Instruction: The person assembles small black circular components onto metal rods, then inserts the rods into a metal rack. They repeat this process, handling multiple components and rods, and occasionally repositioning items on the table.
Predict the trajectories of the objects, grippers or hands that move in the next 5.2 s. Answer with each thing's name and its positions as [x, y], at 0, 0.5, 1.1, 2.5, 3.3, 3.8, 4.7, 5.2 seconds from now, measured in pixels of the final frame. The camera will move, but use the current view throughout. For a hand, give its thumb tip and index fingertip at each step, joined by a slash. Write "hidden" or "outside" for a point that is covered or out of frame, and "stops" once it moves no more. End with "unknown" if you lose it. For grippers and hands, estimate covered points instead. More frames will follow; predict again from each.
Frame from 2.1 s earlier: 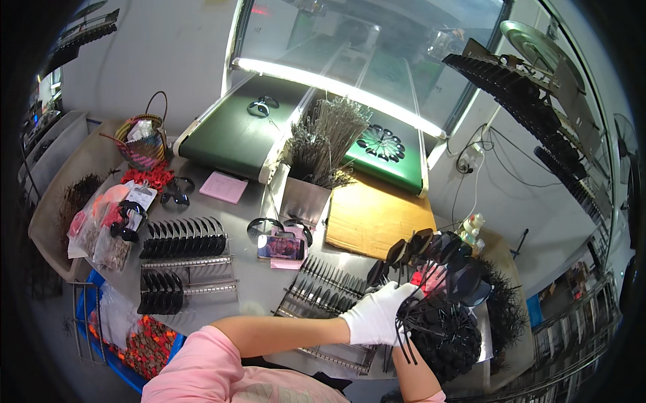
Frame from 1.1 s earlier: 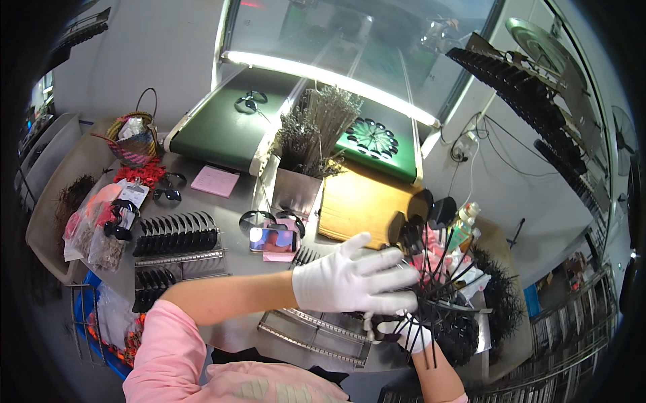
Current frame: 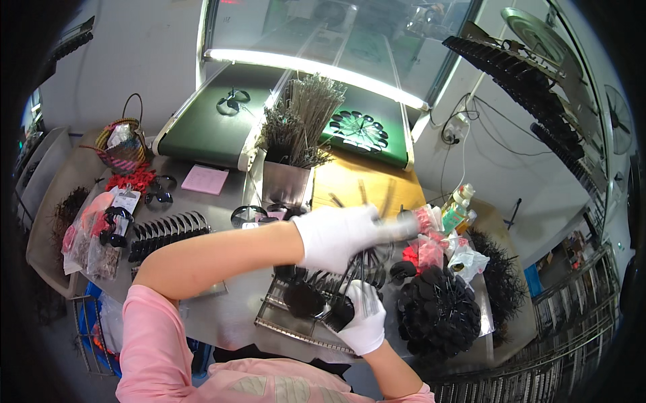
black spoked lens wheel bunch: [363, 252] [360, 254] [356, 235] hidden hidden hidden hidden hidden
stack of dark lenses: [339, 312] [327, 311] [334, 298] [291, 343] [296, 302] [290, 305] [278, 298] [291, 312]
small stack of dark lenses: hidden hidden hidden hidden [226, 324] [251, 330] [254, 325] [256, 336]
left hand: [349, 255]/[414, 218] [347, 283]/[393, 224] [356, 269]/[355, 193] [293, 356]/[306, 354] [244, 333]/[256, 342] [266, 327]/[276, 331] [266, 331]/[272, 327] [268, 338]/[276, 338]
right hand: [326, 313]/[344, 286] [318, 311]/[330, 291] [313, 306]/[325, 282] [283, 360]/[281, 340] [288, 317]/[301, 290] [287, 321]/[283, 298] [273, 311]/[270, 293] [289, 329]/[284, 311]

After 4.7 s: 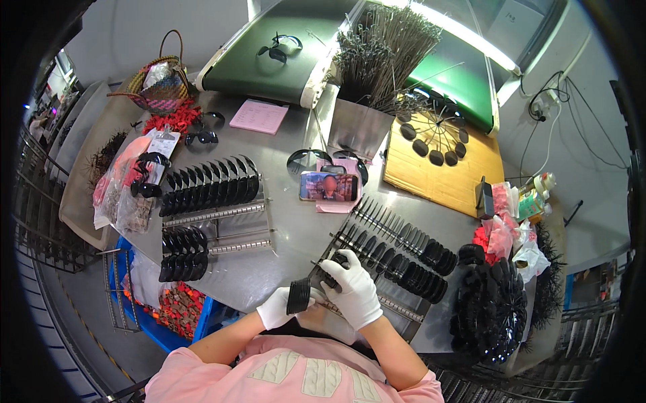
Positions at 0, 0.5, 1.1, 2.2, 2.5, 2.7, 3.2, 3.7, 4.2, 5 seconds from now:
stack of dark lenses: [334, 271] [346, 288] [346, 292] [346, 292] [346, 292] [346, 292] [346, 292] [346, 292] [346, 292] hidden
small stack of dark lenses: [299, 296] [300, 310] [308, 315] [387, 311] [415, 324] [415, 323] [397, 315] [411, 317] [405, 312] hidden
thin metal rod: hidden hidden hidden hidden hidden [353, 40] [329, 10] [235, 118] [221, 195] [277, 245]
left hand: [312, 304]/[320, 301] [313, 314]/[321, 314] [328, 327]/[337, 326] [354, 47]/[349, 40] [341, 38]/[341, 37] [346, 32]/[340, 29] outside [105, 81]/[124, 67] [123, 162]/[131, 153] [258, 207]/[259, 208]
right hand: [325, 284]/[326, 265] [338, 306]/[338, 287] [349, 331]/[369, 298] [384, 328]/[385, 313] [403, 338]/[420, 314] [400, 340]/[416, 317] [405, 333]/[400, 319] [406, 333]/[407, 310] [407, 333]/[411, 310] [372, 329]/[390, 331]

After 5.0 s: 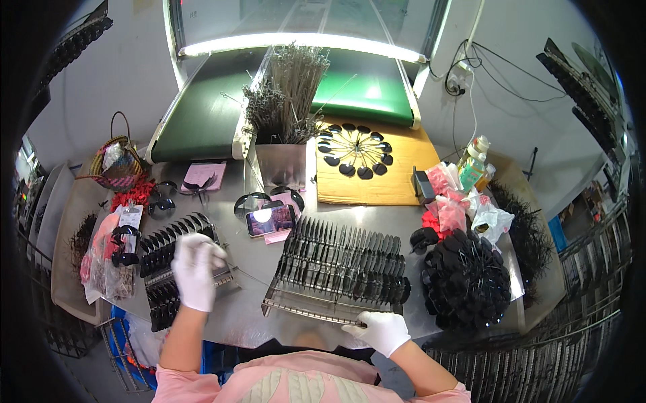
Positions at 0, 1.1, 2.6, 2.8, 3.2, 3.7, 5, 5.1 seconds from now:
metal rack of dark lenses: [338, 274] [350, 284] [345, 281] [346, 279] [337, 282] [340, 283] [345, 275] [345, 275]
thin metal rod: [230, 272] [219, 236] [229, 242] hidden hidden hidden hidden hidden
black spoked lens wheel: [355, 149] [355, 149] [355, 149] [355, 149] [355, 149] [355, 149] [363, 165] [365, 166]
left hand: [208, 246]/[209, 246] [232, 225]/[236, 228] [242, 232]/[252, 238] [248, 241]/[257, 244] [271, 265]/[266, 274] [279, 305]/[273, 285] [204, 206]/[203, 204] [200, 201]/[199, 199]
right hand: [344, 330]/[365, 329] [361, 333]/[368, 328] [356, 333]/[362, 326] [351, 333]/[359, 326] [338, 336]/[352, 337] [385, 318]/[390, 295] [377, 175]/[379, 173] [379, 178]/[381, 175]

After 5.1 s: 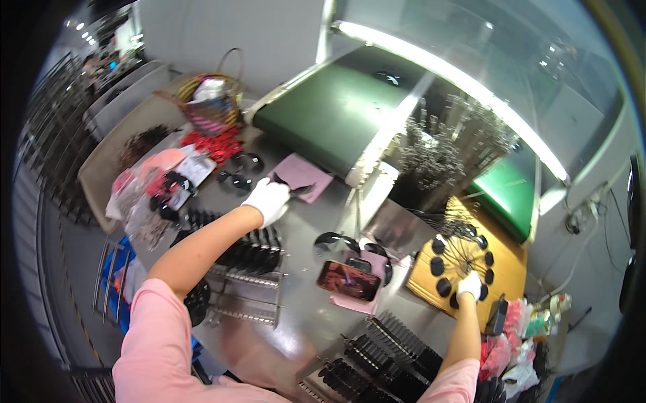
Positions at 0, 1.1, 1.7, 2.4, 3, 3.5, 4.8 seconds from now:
black spoked lens wheel: [462, 262] outside outside hidden outside outside outside
curved black lens pair: [290, 187] [171, 194] [163, 205] stops
left hand: [283, 206]/[283, 202] [156, 184]/[158, 179] outside/[424, 390] outside outside/[412, 362] outside/[387, 339] outside/[396, 382]
right hand: [465, 278]/[469, 275] outside outside outside outside [485, 402]/outside outside

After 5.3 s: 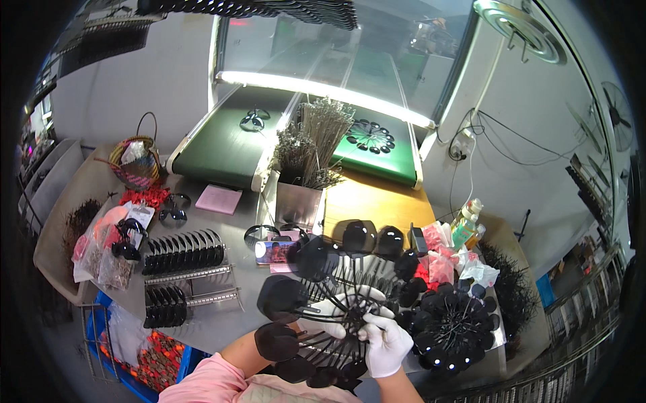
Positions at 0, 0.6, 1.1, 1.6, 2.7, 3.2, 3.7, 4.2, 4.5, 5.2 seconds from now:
black spoked lens wheel: [351, 312] [393, 252] [386, 252] [379, 237] [414, 309] [418, 303] [420, 292] [389, 264] [416, 284] [401, 300]
black spoked lens wheel: [351, 312] [392, 252] [387, 254] [382, 238] [412, 309] [416, 303] [418, 292] [387, 264] [414, 285] [399, 300]
stack of dark lenses: hidden [379, 343] [386, 333] hidden hidden hidden hidden hidden [393, 325] [370, 358]
left hand: [341, 339]/[379, 295] [379, 284]/[397, 277] [379, 286]/[385, 260] [363, 265]/[395, 249] [394, 340]/[422, 312] [400, 333]/[420, 300] [411, 328]/[414, 287] [405, 289]/[390, 255] [405, 306]/[399, 267] [411, 298]/[456, 330]
right hand: [367, 321]/[367, 317] [366, 352]/[357, 356] [351, 323]/[356, 304] [339, 315]/[332, 298] [353, 330]/[349, 313] [365, 323]/[358, 305] [373, 315]/[372, 291] [379, 303]/[386, 278] [385, 306]/[377, 300] [373, 358]/[345, 357]

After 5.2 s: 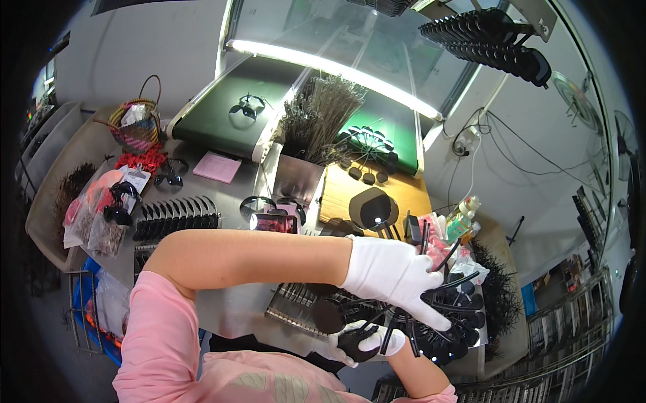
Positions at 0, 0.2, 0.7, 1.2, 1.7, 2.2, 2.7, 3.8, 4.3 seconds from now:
black spoked lens wheel: [396, 287] [391, 253] [391, 282] [386, 272] [386, 260] [378, 242] [363, 272] hidden hidden
black spoked lens wheel: [396, 287] [391, 253] [391, 282] [386, 272] [386, 260] [378, 242] [363, 272] hidden hidden
stack of dark lenses: [358, 343] [372, 308] [335, 325] [328, 316] [324, 310] [328, 302] hidden [287, 339] [270, 330]
left hand: [406, 287]/[447, 324] [396, 251]/[448, 275] [389, 276]/[443, 303] [380, 280]/[447, 261] [375, 276]/[416, 210] [376, 275]/[390, 199] [355, 284]/[373, 231] [290, 362]/[299, 353] [267, 344]/[272, 348]
right hand: [361, 343]/[333, 340] [355, 316]/[363, 299] [338, 326]/[311, 311] [346, 309]/[308, 298] [332, 302]/[306, 287] [327, 294]/[318, 278] [309, 298]/[319, 274] [289, 356]/[290, 325] [275, 340]/[285, 310]

